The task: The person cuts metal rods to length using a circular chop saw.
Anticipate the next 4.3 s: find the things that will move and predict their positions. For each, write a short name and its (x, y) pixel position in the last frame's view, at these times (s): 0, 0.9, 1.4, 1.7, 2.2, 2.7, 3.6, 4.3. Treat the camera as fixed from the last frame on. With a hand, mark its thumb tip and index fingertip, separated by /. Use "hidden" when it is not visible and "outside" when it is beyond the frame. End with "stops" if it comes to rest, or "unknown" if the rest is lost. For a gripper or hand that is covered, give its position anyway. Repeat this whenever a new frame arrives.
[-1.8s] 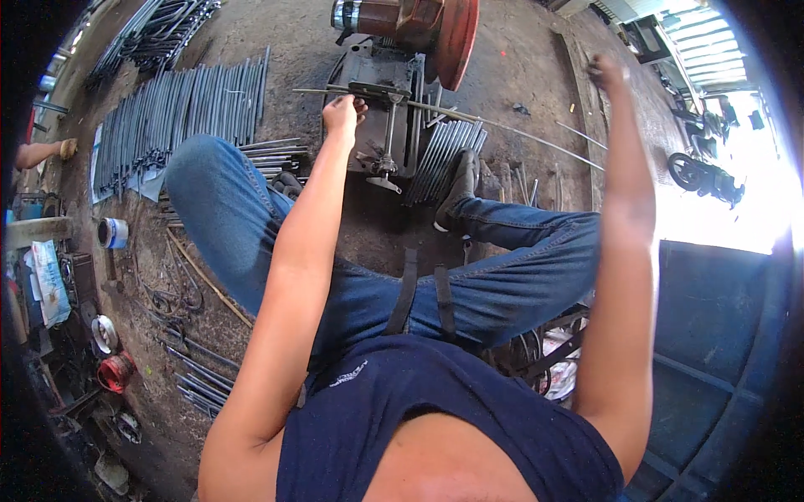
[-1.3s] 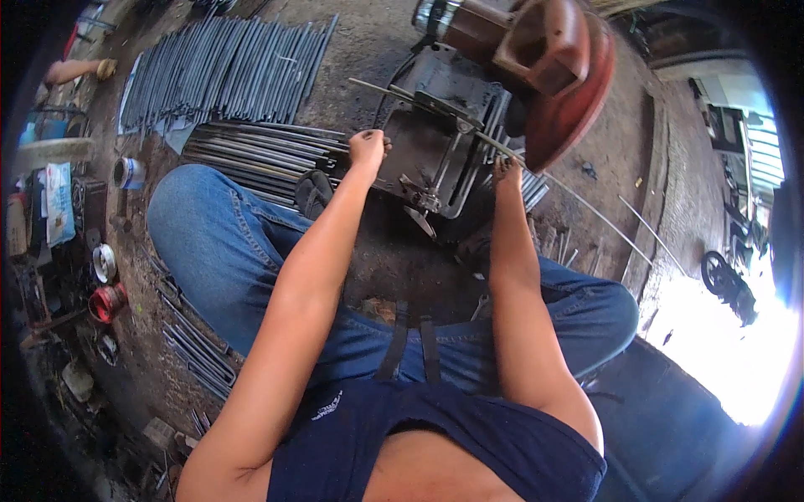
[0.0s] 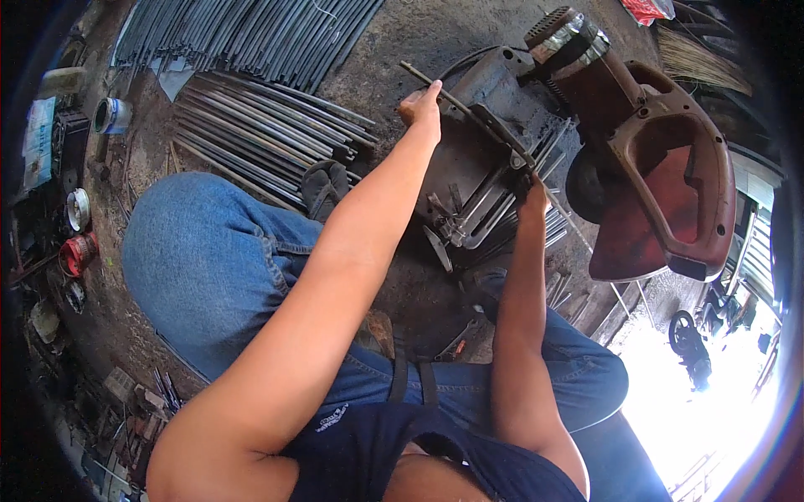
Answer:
long metal rod: (548, 195) (542, 187) (545, 190) (548, 190) (544, 189) (543, 189) (527, 178) (537, 188)

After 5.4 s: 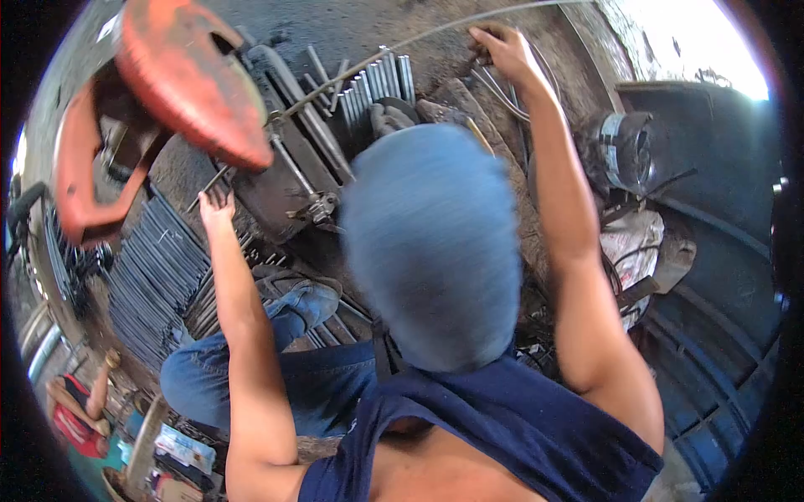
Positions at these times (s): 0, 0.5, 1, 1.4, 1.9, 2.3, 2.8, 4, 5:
long metal rod: (377, 55) (344, 77) (348, 81) (368, 66) (330, 86) (313, 96) (307, 101) (313, 97) (374, 65)
shorter metal rod: (279, 120) (262, 131) (271, 130) (255, 147) (263, 136) (259, 137) (256, 137) (260, 136) (263, 144)
marker pen: (479, 133) (476, 129) (377, 39) (331, 75) (336, 82) (327, 86) (324, 87) (328, 85) (325, 80)
left hand: (198, 195)/(204, 190) (197, 211)/(204, 205) (194, 193)/(201, 188) (208, 192)/(214, 186) (222, 171)/(229, 176) (219, 172)/(229, 172) (215, 175)/(224, 171) (217, 173)/(225, 170) (214, 189)/(221, 186)
right hand: (471, 39)/(473, 43) (484, 144)/(491, 132) (373, 42)/(374, 48) (335, 80)/(327, 67) (348, 78)/(340, 67) (345, 76)/(340, 68) (345, 78)/(339, 69) (346, 76)/(341, 68) (338, 89)/(327, 86)

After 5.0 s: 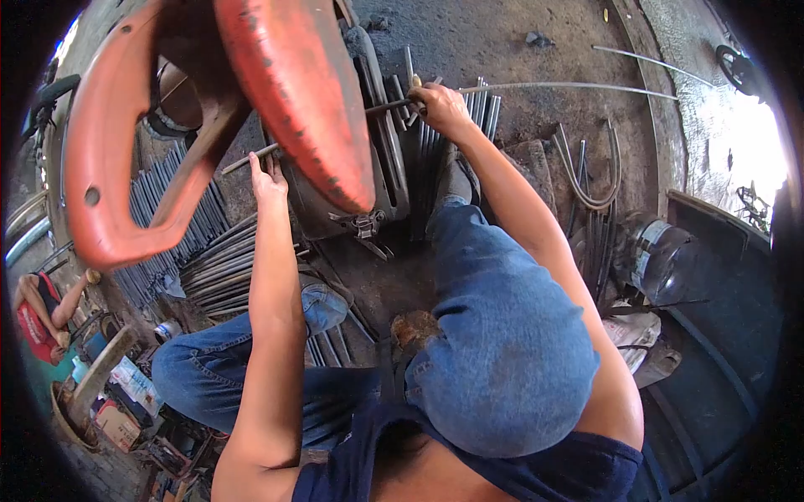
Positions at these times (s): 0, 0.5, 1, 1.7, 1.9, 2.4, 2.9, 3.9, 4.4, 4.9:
long metal rod: (465, 90) (452, 93) (433, 95) (421, 96) stops
shorter metal rod: (320, 128) (345, 115) (328, 119) (307, 123) stops
marker pen: (417, 93) (470, 77) (458, 100) (454, 110) (451, 114) (437, 129) (434, 127) (437, 131) (435, 125) (437, 131)
left hand: (251, 154)/(259, 151) (244, 157)/(250, 155) (236, 159)/(239, 157) (234, 161)/(239, 165) stops
right hand: (422, 104)/(412, 95) (459, 77)/(456, 73) (444, 95)/(444, 95) (442, 104)/(443, 102) (439, 108)/(441, 104) (428, 129)/(436, 112) stops

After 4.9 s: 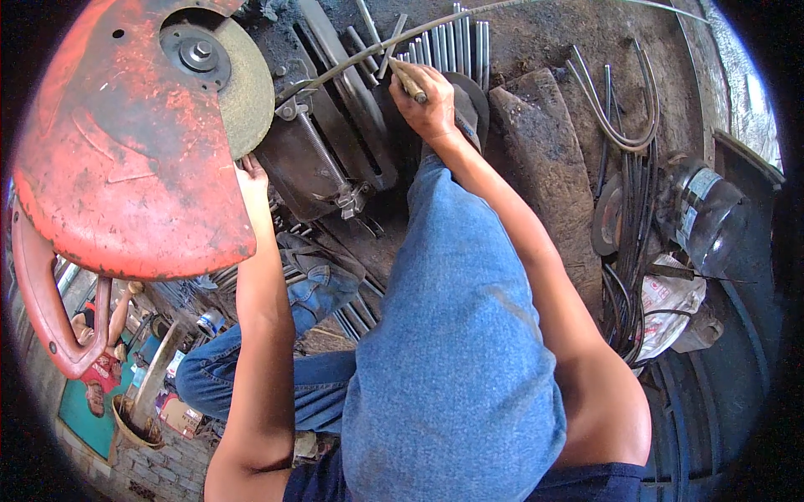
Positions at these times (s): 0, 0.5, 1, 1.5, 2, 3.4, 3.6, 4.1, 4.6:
long metal rod: (407, 35) (407, 35) (408, 34) (408, 34) (409, 33) (412, 31) (414, 30) (413, 31) (427, 26)
marker pen: (408, 80) (403, 77) (404, 76) (403, 77) (404, 75) (405, 76) (414, 77) (405, 75) (376, 64)
right hand: (397, 78)/(401, 59) (393, 81)/(395, 57) (395, 78)/(398, 57) (393, 77)/(395, 57) (394, 75)/(396, 56) (394, 76)/(396, 56) (398, 75)/(402, 56) (393, 76)/(397, 61) (389, 64)/(376, 48)

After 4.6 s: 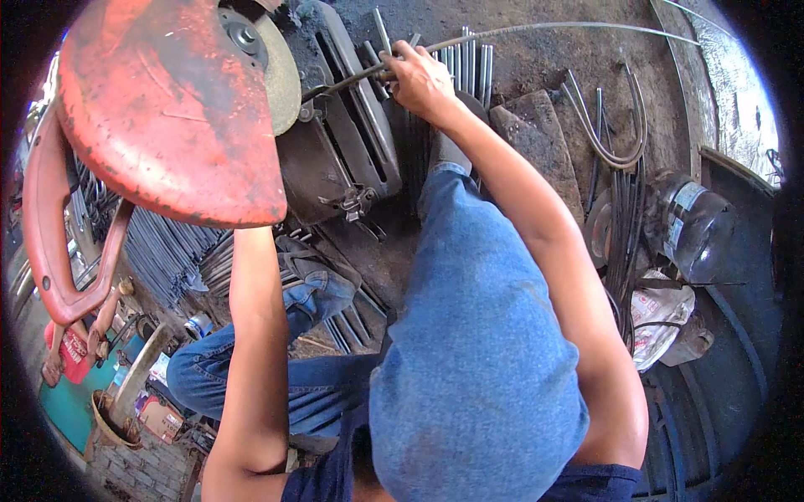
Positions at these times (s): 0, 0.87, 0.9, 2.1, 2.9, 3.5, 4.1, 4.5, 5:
shorter metal rod: (317, 95) (381, 118) (390, 120) (565, 118) (537, 40) stops
marker pen: (389, 78) (487, 91) (500, 95) (597, 208) (431, 52) (433, 48) (442, 14) (416, 18) (415, 42)
left hand: (227, 152)/(235, 152) (268, 173)/(275, 172) (279, 171)/(286, 171) (535, 92)/(536, 91) (272, 171)/(271, 175) (276, 179)/(277, 181) (297, 174)/(296, 176) (343, 169)/(340, 163) (393, 175)/(391, 168)
right hand: (401, 79)/(391, 62) (491, 87)/(477, 70) (508, 94)/(493, 73) (594, 213)/(600, 205) (435, 55)/(425, 45) (439, 51)/(427, 46) (424, 12)/(417, 17) (396, 35)/(407, 32) (402, 47)/(410, 37)

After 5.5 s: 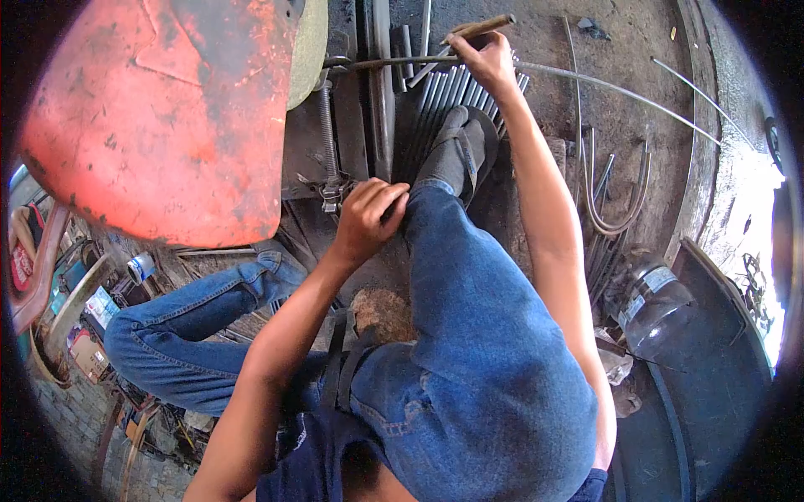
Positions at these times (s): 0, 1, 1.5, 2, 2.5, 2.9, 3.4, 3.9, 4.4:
marker pen: (480, 28) (464, 28) stops
left hand: (403, 196)/(405, 186) (392, 188)/(393, 178) stops
right hand: (451, 38)/(457, 35) (440, 45)/(448, 41) stops

